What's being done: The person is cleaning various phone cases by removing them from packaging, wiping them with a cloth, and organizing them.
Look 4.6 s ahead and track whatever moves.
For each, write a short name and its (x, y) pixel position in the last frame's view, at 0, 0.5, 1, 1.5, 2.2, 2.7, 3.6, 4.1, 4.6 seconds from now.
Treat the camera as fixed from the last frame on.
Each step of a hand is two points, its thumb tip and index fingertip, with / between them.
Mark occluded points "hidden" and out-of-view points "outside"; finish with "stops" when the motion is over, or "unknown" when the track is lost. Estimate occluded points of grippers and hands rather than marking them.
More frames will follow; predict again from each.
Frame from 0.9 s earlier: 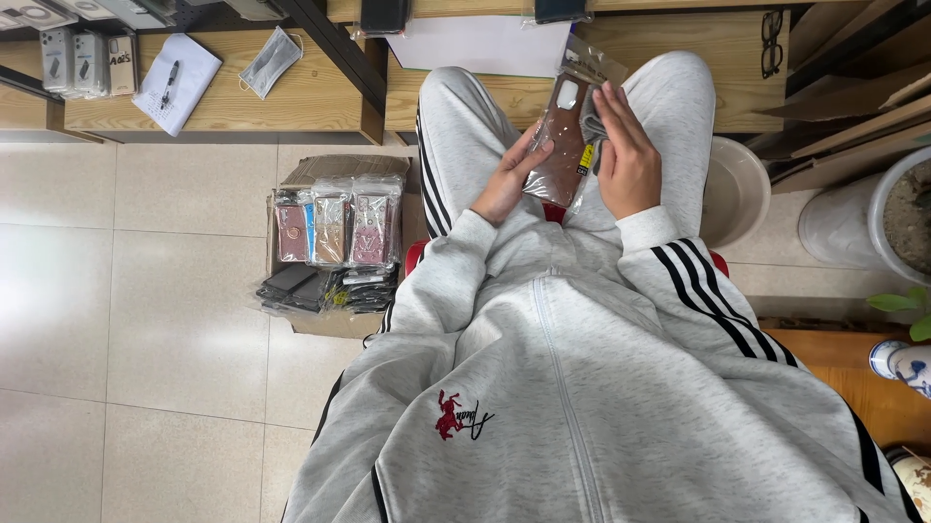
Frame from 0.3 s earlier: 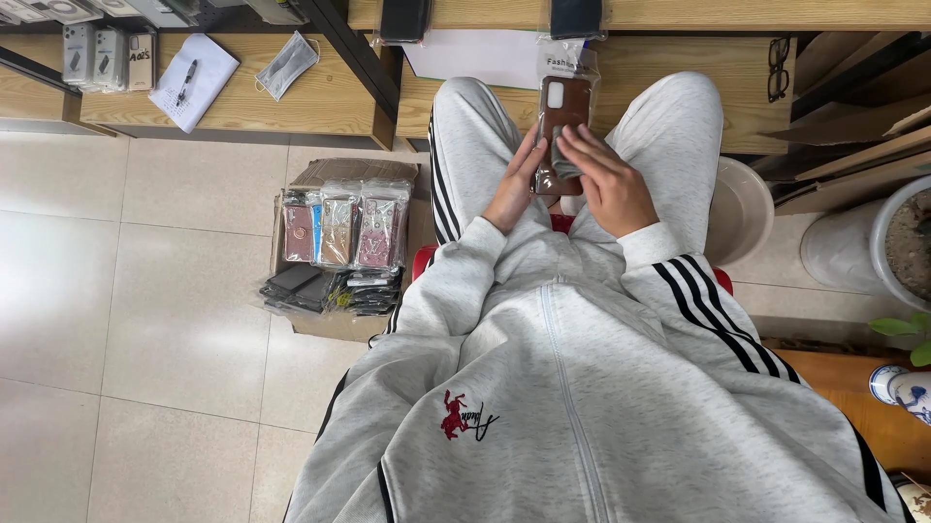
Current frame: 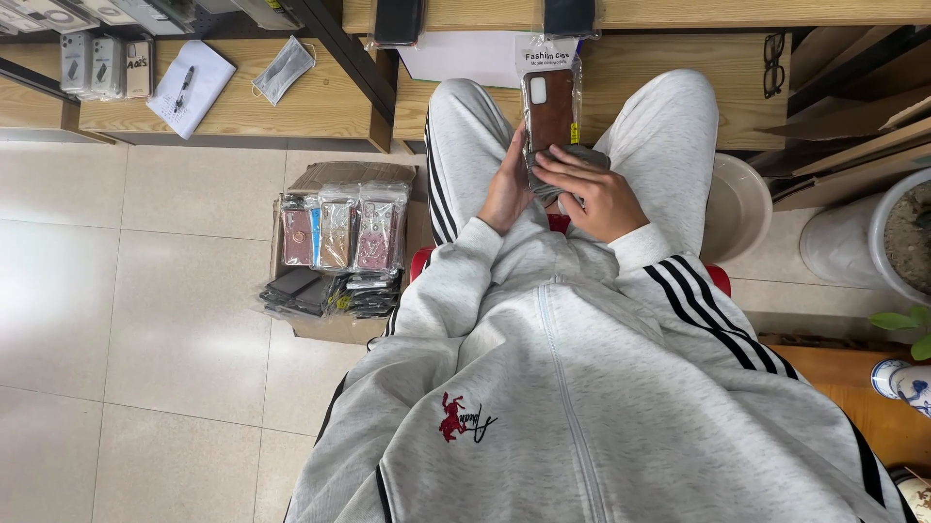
brown phone case in clear plastic bag: (550, 119) (571, 121) (583, 124) (593, 133) (594, 138) (593, 152) (562, 124) (536, 112) (528, 106)
gray cleaning cloth: (570, 163) (557, 169) (569, 156) (587, 143) (570, 152) (622, 129) (603, 150) (579, 156) (547, 178)
left hand: (514, 133)/(526, 116) (508, 131)/(550, 119) (546, 184)/(554, 135) (559, 198)/(573, 139) (561, 201)/(572, 151) (564, 206)/(586, 150) (542, 178)/(534, 122) (533, 165)/(510, 113) (527, 155)/(511, 113)
right hand: (565, 187)/(533, 174) (575, 172)/(542, 155) (594, 154)/(564, 142) (611, 147)/(590, 128) (587, 160)/(570, 144) (635, 134)/(624, 111) (615, 142)/(607, 131) (589, 160)/(573, 147) (562, 183)/(539, 172)

